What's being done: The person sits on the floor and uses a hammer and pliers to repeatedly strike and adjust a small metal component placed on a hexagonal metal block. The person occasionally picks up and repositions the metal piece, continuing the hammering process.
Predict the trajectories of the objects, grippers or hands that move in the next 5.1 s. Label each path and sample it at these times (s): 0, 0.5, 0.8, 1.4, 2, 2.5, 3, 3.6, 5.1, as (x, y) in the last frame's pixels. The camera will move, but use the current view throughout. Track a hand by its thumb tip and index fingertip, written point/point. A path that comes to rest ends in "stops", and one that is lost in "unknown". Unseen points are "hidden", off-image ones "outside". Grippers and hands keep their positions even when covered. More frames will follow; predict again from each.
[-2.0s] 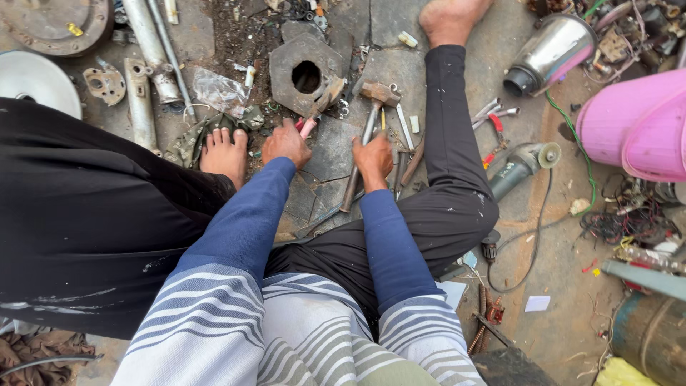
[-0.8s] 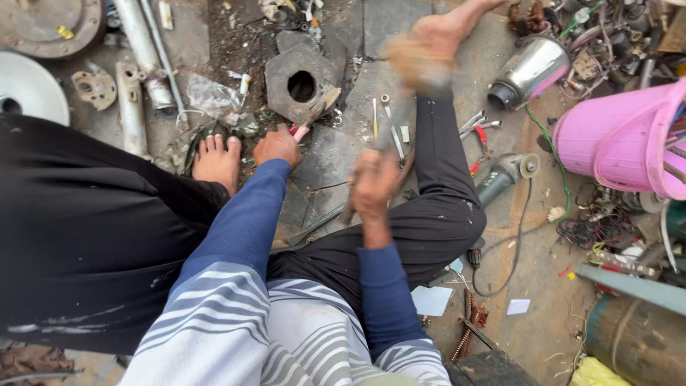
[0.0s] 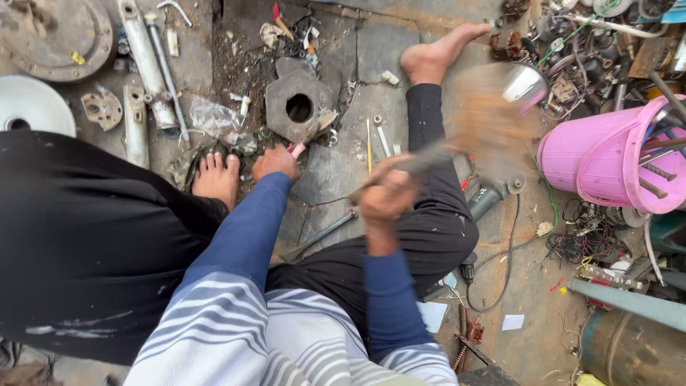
metal-handled hammer: (445, 150) (423, 130) (381, 129) (380, 171) (374, 164) (374, 156) (369, 148) (369, 152) (351, 156)
right hand: (380, 176)/(372, 168) (395, 164)/(382, 159) (374, 159)/(362, 163) (329, 178)/(332, 184) (325, 172)/(328, 179) (326, 174)/(329, 180) (325, 177)/(328, 181) (325, 179)/(328, 184) (332, 177)/(341, 179)

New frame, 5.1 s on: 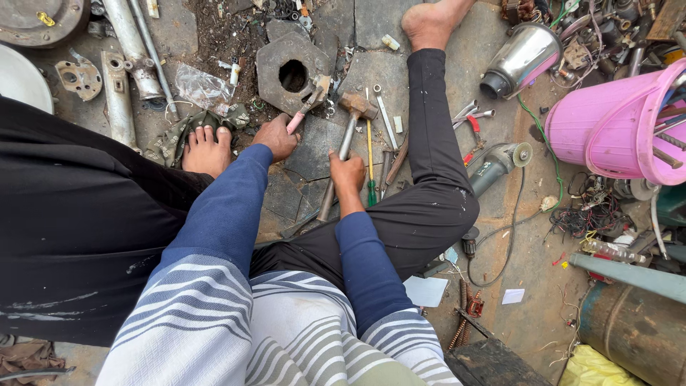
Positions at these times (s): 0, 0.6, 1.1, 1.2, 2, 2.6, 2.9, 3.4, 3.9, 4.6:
metal-handled hammer: (347, 135) (338, 128) (338, 128) (338, 128) (338, 128) (338, 128) (338, 128) (338, 128) (338, 128) (318, 110)
small beige metal component: (323, 84) (327, 88) (328, 91) (329, 89) (327, 88) (329, 92) (326, 96) (327, 99) (321, 100) (320, 94)
left hand: (298, 138)/(289, 126) (295, 141)/(293, 127) (299, 146)/(290, 132) (295, 146)/(290, 133) (291, 146)/(289, 135) (289, 147)/(287, 128) (291, 150)/(286, 126) (293, 141)/(286, 129) (284, 152)/(274, 136) (291, 145)/(274, 132)
right hand: (333, 156)/(342, 158) (325, 105)/(322, 107) (333, 133)/(335, 135) (342, 82)/(341, 76) (336, 102)/(335, 77) (336, 95)/(339, 86) (328, 97)/(333, 91) (335, 101)/(340, 96) (343, 143)/(356, 148) (337, 153)/(336, 157)

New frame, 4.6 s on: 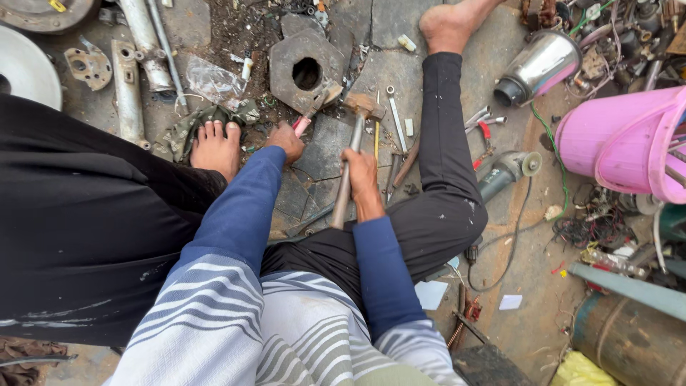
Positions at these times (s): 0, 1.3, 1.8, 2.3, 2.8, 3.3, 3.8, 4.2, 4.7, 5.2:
metal-handled hammer: (358, 133) (380, 135) (346, 129) (369, 153) (399, 161) (417, 151) (412, 128) (415, 118) (418, 131) (394, 154)
left hand: (300, 143)/(283, 128) (297, 138)/(285, 130) (300, 146)/(282, 127) (310, 144)/(296, 135) (306, 146)/(295, 145) (307, 151)/(305, 151) (308, 154)/(310, 157) (313, 148)/(309, 148) (306, 155)/(288, 139) (302, 146)/(292, 116)
right hand: (347, 154)/(346, 158) (338, 160)/(341, 163) (332, 157)/(339, 159) (333, 151)/(340, 154) (339, 151)/(343, 151) stops

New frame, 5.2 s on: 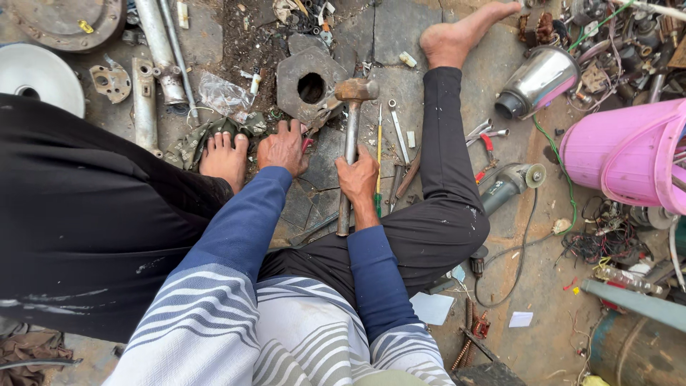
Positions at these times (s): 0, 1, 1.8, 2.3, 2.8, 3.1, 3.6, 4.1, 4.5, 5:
metal-handled hammer: (353, 127) (350, 122) (358, 133) (354, 133) (365, 125) (354, 124) (415, 141) (461, 130) (348, 128) (378, 127)
pliers with red and pink handles: (314, 125) (310, 121) (318, 119) (324, 111) (325, 107) (324, 106) (325, 111) (324, 105) (325, 107) (328, 110)
left hand: (303, 157)/(293, 128) (286, 127)/(284, 112) (291, 135)/(295, 111) (304, 144)/(300, 113) (305, 128)/(304, 114) (307, 133)/(302, 119) (311, 138)/(308, 128) (310, 139)/(311, 134) (311, 124)/(310, 122) (308, 135)/(306, 121)
right hand: (341, 158)/(347, 158) (341, 155)/(346, 156) (342, 154)/(346, 154) (337, 143)/(347, 146) (364, 142)/(353, 150) (355, 140)/(349, 152) (380, 153)/(367, 158) (421, 160)/(398, 152) (346, 141)/(344, 151) (359, 148)/(354, 156)

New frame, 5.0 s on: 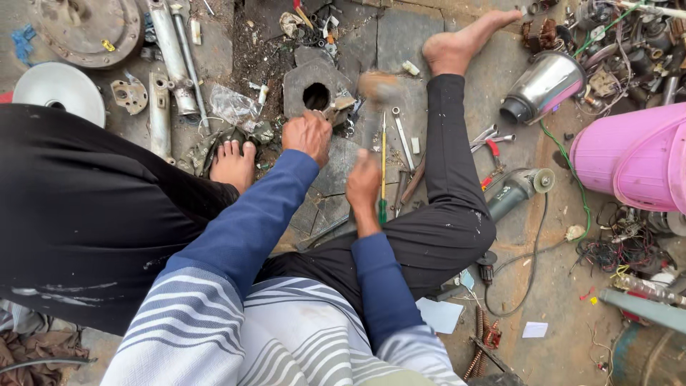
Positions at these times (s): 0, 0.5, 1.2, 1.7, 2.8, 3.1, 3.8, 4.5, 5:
left hand: (313, 138)/(311, 124) (311, 126)/(308, 121) (302, 133)/(308, 112) (297, 136)/(306, 115) (295, 134)/(303, 116) (297, 136)/(303, 117) (294, 144)/(304, 119) stops
right hand: (363, 149)/(358, 157) (370, 137)/(360, 151) (373, 96)/(373, 87) (350, 98)/(354, 91) (349, 95)/(350, 87) (362, 91)/(362, 87) (363, 94)/(362, 82) (367, 95)/(364, 81) (383, 89)/(383, 79)

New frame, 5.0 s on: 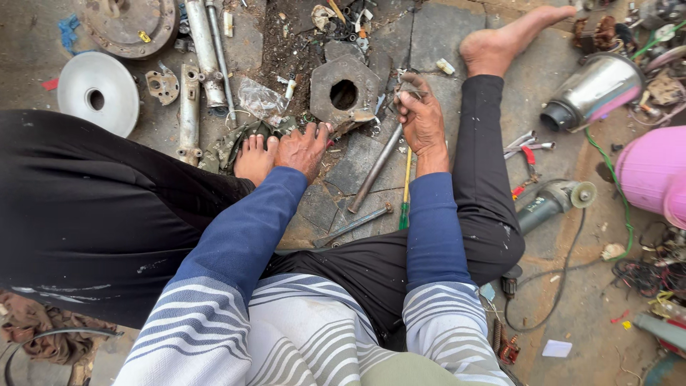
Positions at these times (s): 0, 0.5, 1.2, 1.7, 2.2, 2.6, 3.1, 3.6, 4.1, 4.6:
pliers with red and pink handles: (341, 128) (341, 133) (340, 131) (354, 134) (353, 128) (350, 129) (352, 129) (355, 133) stops
small beige metal component: (362, 116) (362, 121) (362, 116) (384, 120) (389, 120) (386, 123) (395, 119) stops
left hand: (312, 146)/(320, 124) (313, 154)/(322, 130) (316, 159)/(321, 131) (323, 154)/(335, 130) (324, 141)/(337, 119) (325, 152)/(330, 122) (328, 156)/(328, 126) (330, 161)/(335, 132) (331, 163)/(337, 152) (336, 159)/(339, 149)
right hand: (404, 98)/(405, 87) (421, 140)/(418, 132) (441, 57)/(441, 48) (391, 121)/(392, 112) (389, 127)/(400, 116) (375, 135)/(398, 121) (388, 126)/(401, 116) (413, 115)/(410, 114) stops

